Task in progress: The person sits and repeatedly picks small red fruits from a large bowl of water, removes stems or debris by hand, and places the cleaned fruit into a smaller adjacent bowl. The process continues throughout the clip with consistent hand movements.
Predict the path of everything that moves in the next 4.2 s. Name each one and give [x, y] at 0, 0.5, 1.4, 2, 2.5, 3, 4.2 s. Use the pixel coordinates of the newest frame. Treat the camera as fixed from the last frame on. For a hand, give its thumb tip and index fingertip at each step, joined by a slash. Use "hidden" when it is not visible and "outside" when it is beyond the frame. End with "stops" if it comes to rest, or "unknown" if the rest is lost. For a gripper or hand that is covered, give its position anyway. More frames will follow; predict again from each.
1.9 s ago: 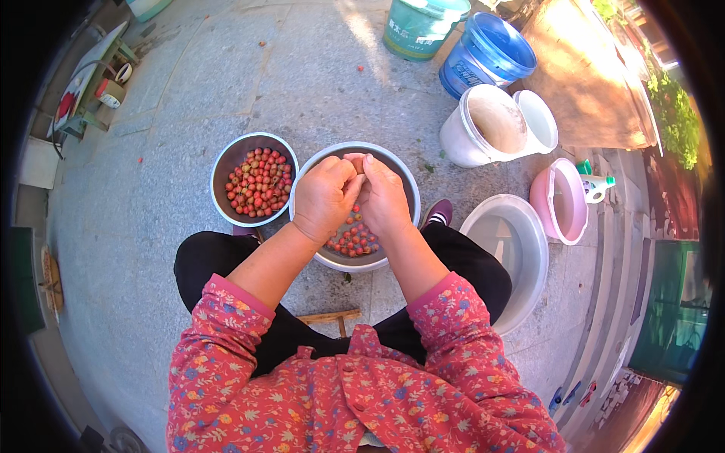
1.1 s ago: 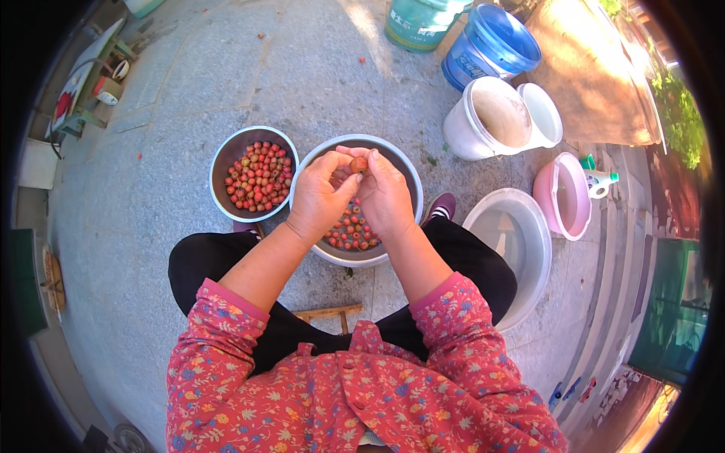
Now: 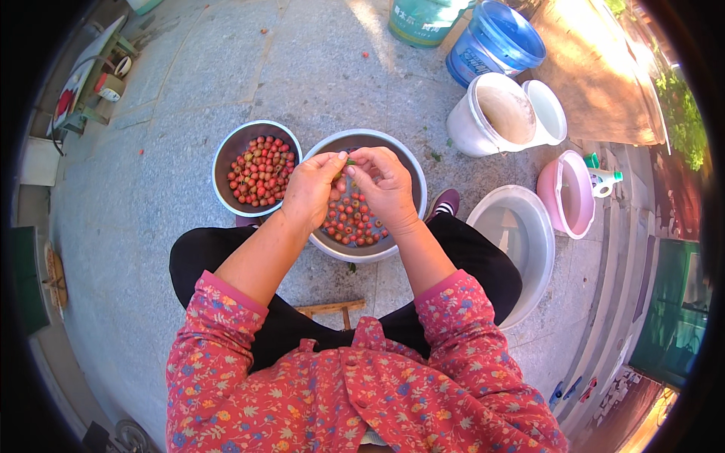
small green leaf: [349, 162] [341, 155] [322, 162] [320, 167] hidden hidden hidden
left hand: [344, 153]/[351, 164] [326, 147]/[340, 155] [316, 164]/[323, 161] [315, 170]/[323, 165] [350, 207]/[351, 212] [355, 205]/[351, 195] [345, 184]/[343, 186]
right hand: [350, 168]/[354, 158] [455, 151]/[465, 135] [372, 213]/[374, 210] [356, 239]/[357, 228] [357, 177]/[355, 167] [364, 167]/[354, 170] [357, 169]/[343, 171]

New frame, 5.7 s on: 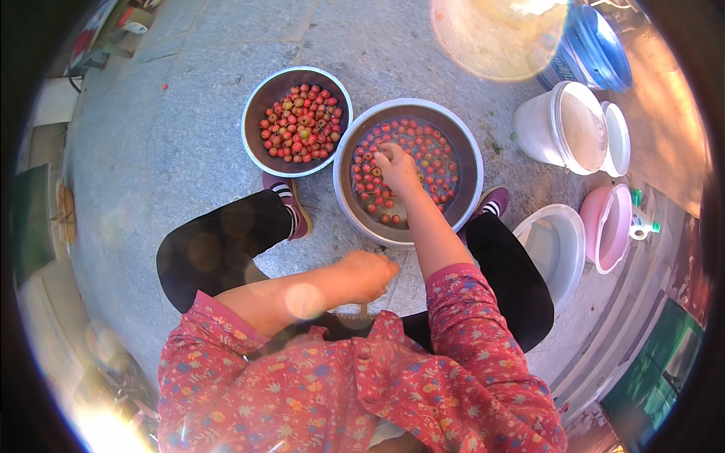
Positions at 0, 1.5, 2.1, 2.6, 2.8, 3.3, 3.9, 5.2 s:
handful of small red fruits: hidden hidden hidden [418, 191] [418, 190] [408, 183] [419, 177] [418, 171]
left hand: [379, 290]/[383, 276] [382, 157]/[404, 148] [399, 169]/[423, 169] [401, 166]/[425, 160] [401, 162]/[428, 160] [392, 156]/[418, 151] [403, 132]/[436, 145] [417, 161]/[416, 157]
right hand: [374, 156]/[381, 145] [401, 172]/[407, 157] [407, 179]/[406, 156] [477, 162]/[446, 143] [455, 160]/[434, 143] [448, 168]/[433, 145] [432, 159]/[433, 135] [440, 159]/[437, 149]

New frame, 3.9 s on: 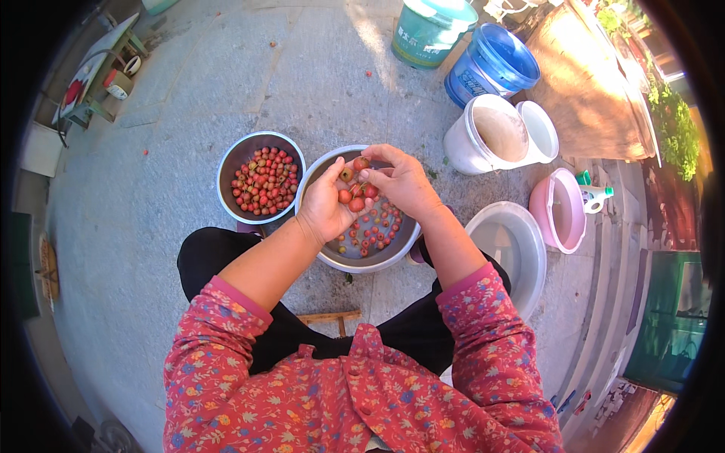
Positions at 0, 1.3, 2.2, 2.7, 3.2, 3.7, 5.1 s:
handful of small red fruits: [357, 189] [356, 184] [347, 197] [344, 199] [346, 193] [337, 197] hidden
left hand: [339, 158]/[364, 162] [353, 177]/[353, 176] [347, 168]/[358, 170] [357, 177]/[358, 177] [343, 170]/[354, 170] [335, 170]/[343, 169] [322, 180]/[327, 174]
right hand: [364, 173]/[362, 157] [369, 171]/[367, 166] [373, 177]/[372, 179] [363, 186]/[365, 191] [379, 173]/[372, 178] [349, 187]/[352, 187] [365, 230]/[364, 216]

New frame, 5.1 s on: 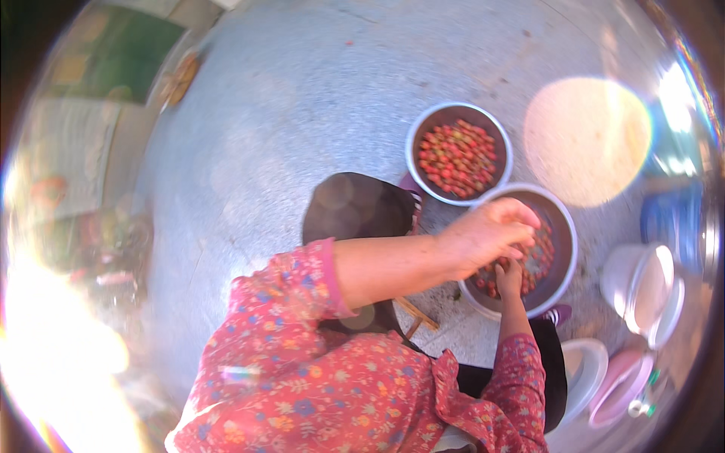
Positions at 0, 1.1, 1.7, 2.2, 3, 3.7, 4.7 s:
left hand: [528, 230]/[533, 225] [526, 237]/[535, 231] [514, 217]/[517, 217] [484, 201]/[498, 202] [472, 199]/[488, 205] [444, 110]/[457, 116] [386, 210]/[391, 211]
right hand: [495, 266]/[503, 254] [504, 235]/[505, 231] [508, 241]/[506, 238] [489, 234]/[492, 211] [468, 227]/[482, 204] [524, 267]/[527, 238] [471, 317]/[481, 298]

